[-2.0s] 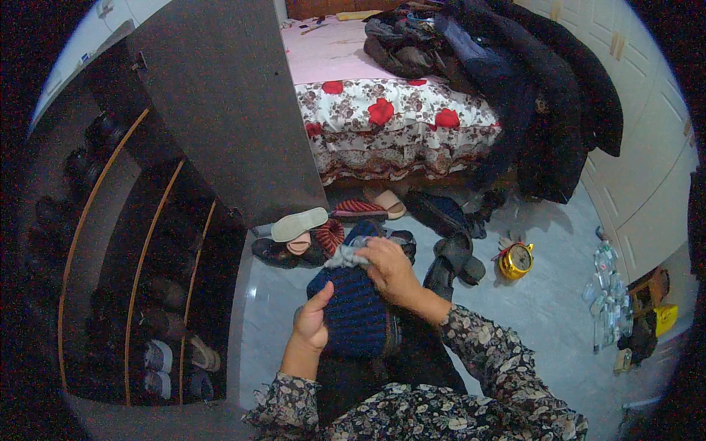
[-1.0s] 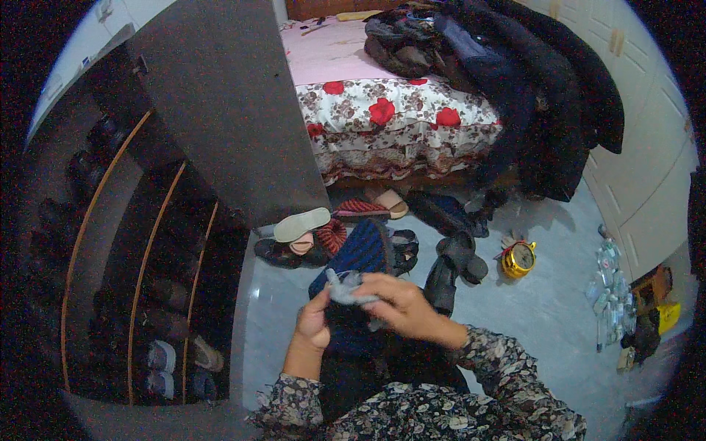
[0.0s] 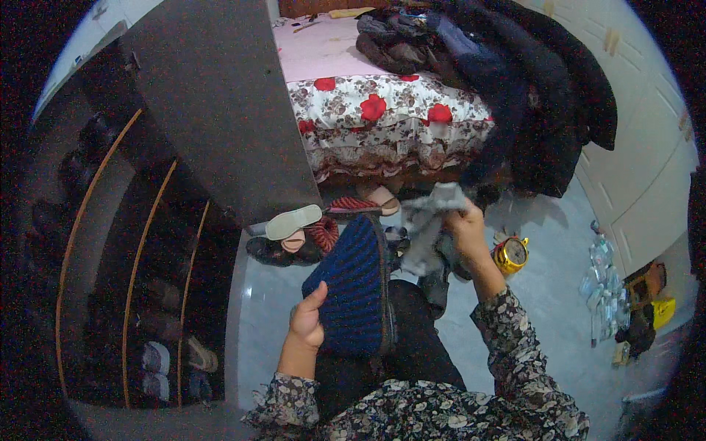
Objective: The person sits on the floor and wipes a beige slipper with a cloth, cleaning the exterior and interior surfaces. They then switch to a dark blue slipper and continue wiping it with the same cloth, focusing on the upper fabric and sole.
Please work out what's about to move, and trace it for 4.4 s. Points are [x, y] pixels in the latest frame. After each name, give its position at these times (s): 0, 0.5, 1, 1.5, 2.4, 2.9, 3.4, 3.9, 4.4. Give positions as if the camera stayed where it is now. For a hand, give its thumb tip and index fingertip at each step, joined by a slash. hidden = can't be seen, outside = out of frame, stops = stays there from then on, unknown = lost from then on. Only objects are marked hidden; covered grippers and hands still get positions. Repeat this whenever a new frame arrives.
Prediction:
dark blue striped knitted slipper: [353, 291] [323, 305] [366, 328] [349, 311] [349, 283] [336, 275] [348, 303] [348, 308] [356, 298]
light grey cloth: [430, 226] [349, 290] [346, 284] [341, 268] [341, 334] [353, 306] [343, 254] [350, 265] [377, 261]
left hand: [322, 284]/[342, 274] [321, 285]/[341, 276] [324, 287]/[340, 275] [324, 288]/[338, 275] [319, 287]/[343, 281] [320, 284]/[339, 275] [321, 283]/[339, 273] [325, 286]/[342, 274] [373, 321]/[375, 295]
right hand: [442, 212]/[437, 201] [367, 316]/[356, 279] [342, 276]/[339, 254] [341, 252]/[343, 240] [360, 359]/[343, 349] [362, 308]/[349, 294] [345, 244]/[345, 231] [359, 264]/[355, 249] [378, 254]/[373, 239]

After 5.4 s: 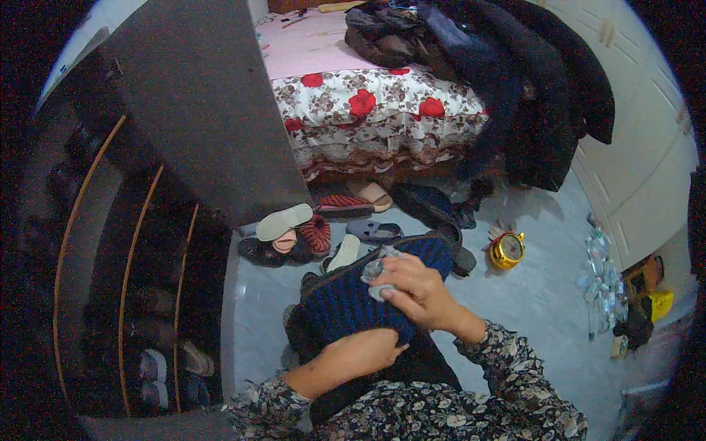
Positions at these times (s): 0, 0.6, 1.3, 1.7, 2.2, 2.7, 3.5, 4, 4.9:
dark blue striped knitted slipper: [359, 300] [373, 306] [344, 334] [396, 289] [339, 341] [367, 315] [390, 289] [406, 284] [370, 305]
light grey cloth: [378, 273] [406, 271] [343, 315] [306, 322] [340, 315] [393, 272] [305, 318] [325, 316] [432, 266]
left hand: [412, 351]/[383, 356] [425, 355]/[394, 368] [423, 363]/[429, 342] [427, 363]/[431, 340] [427, 360]/[428, 342] [404, 343]/[412, 332] [408, 357]/[411, 341] [415, 357]/[413, 340] [400, 341]/[394, 331]
right hand: [387, 294]/[378, 283] [412, 285]/[405, 270] [354, 333]/[344, 322] [339, 368]/[335, 359] [360, 333]/[353, 322] [403, 283]/[400, 268] [334, 365]/[328, 354] [346, 359]/[339, 344] [432, 267]/[429, 251]

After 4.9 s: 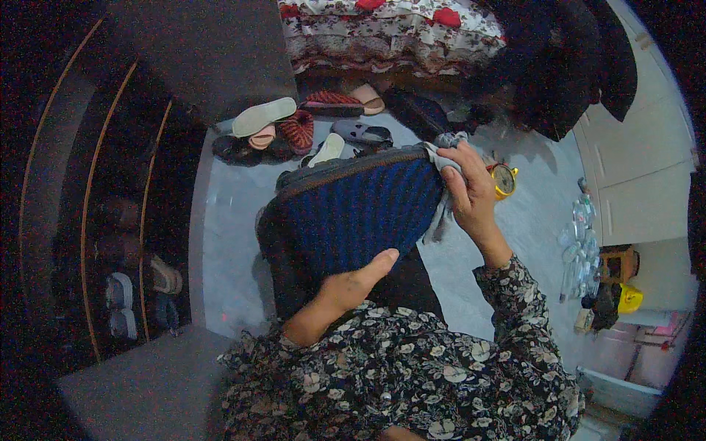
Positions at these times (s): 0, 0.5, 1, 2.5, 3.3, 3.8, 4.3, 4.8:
dark blue striped knitted slipper: [362, 209] [342, 221] [367, 206] [351, 193] [354, 188] [359, 194] [362, 220] [362, 195]
light grey cloth: [443, 171] [375, 182] [449, 164] [423, 176] [414, 181] [426, 179] [425, 190] [415, 169]
left hand: [395, 259]/[387, 245] [396, 263]/[388, 235] [394, 252]/[386, 232] [356, 224]/[354, 227] [358, 221]/[356, 208] [373, 261]/[319, 263] [368, 258]/[338, 254] [387, 240]/[347, 241]
right hand: [443, 173]/[443, 153] [380, 228]/[367, 209] [443, 180]/[445, 159] [416, 203]/[416, 176] [413, 184]/[413, 157] [424, 167]/[421, 150] [414, 182]/[409, 166] [406, 158]/[399, 156]

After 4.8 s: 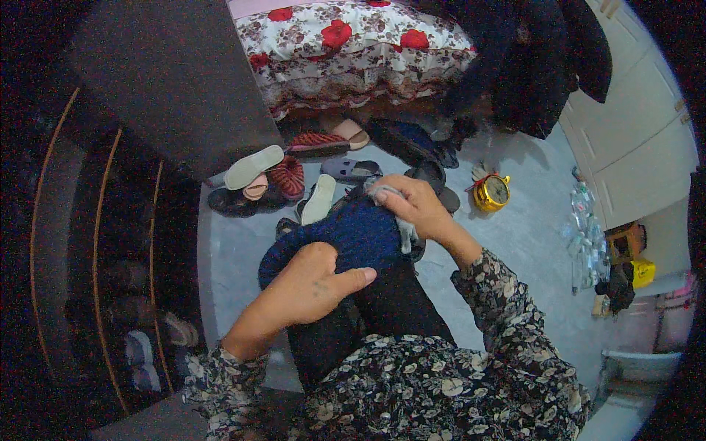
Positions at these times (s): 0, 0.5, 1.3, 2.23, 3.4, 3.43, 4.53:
light grey cloth: [393, 204] [394, 207] [367, 231] [371, 230] [409, 210] [408, 210] [373, 227]
left hand: [370, 275]/[338, 280] [371, 274]/[336, 279] [374, 288]/[351, 287] [369, 290]/[348, 289] [375, 292]/[333, 295] [376, 292]/[334, 295] [375, 291]/[349, 289]
right hand: [382, 196]/[377, 193] [391, 209]/[389, 197] [362, 245]/[353, 223] [373, 246]/[363, 229] [400, 200]/[400, 192] [403, 199]/[402, 190] [370, 238]/[362, 220]

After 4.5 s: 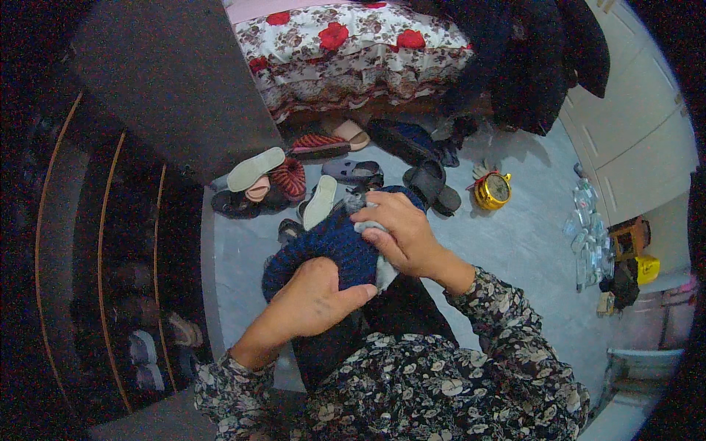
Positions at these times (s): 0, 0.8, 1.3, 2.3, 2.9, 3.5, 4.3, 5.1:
light grey cloth: [368, 226] [385, 211] [373, 198] [388, 209] [351, 225] [406, 203] [353, 210] [372, 182]
left hand: [371, 290]/[346, 288] [369, 293]/[346, 284] [366, 289]/[339, 285] [369, 280]/[354, 274] [367, 289]/[343, 289] [357, 283]/[353, 278] [348, 268]/[353, 233] [351, 265]/[360, 238]
right hand: [365, 237]/[358, 219] [386, 220]/[377, 209] [364, 195]/[366, 189] [385, 221]/[382, 208] [353, 263]/[344, 235] [398, 208]/[397, 188] [351, 250]/[345, 224] [364, 177]/[365, 170]

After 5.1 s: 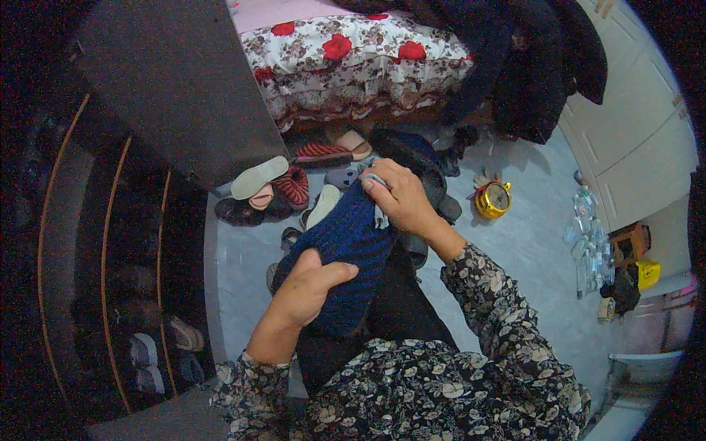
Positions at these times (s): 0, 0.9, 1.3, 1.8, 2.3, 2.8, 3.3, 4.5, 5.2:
dark blue striped knitted slipper: [347, 245] [329, 249] [335, 247] [351, 242] [352, 238] [338, 243] [344, 242] [325, 241] [335, 243]
light grey cloth: [375, 190] [341, 224] [345, 224] [386, 170] [390, 175] [352, 206] [371, 174] [333, 210] [352, 161]
left hand: [355, 269]/[363, 244] [360, 270]/[362, 242] [361, 273]/[362, 251] [359, 271]/[361, 249] [358, 268]/[361, 237] [352, 267]/[356, 233] [350, 266]/[356, 235] [328, 257]/[333, 225] [330, 258]/[335, 230]
right hand: [367, 184]/[368, 179] [344, 259]/[335, 235] [338, 232]/[335, 216] [381, 165]/[382, 157] [392, 184]/[388, 175] [353, 236]/[347, 214] [374, 183]/[370, 171] [340, 252]/[331, 230] [358, 174]/[357, 163]

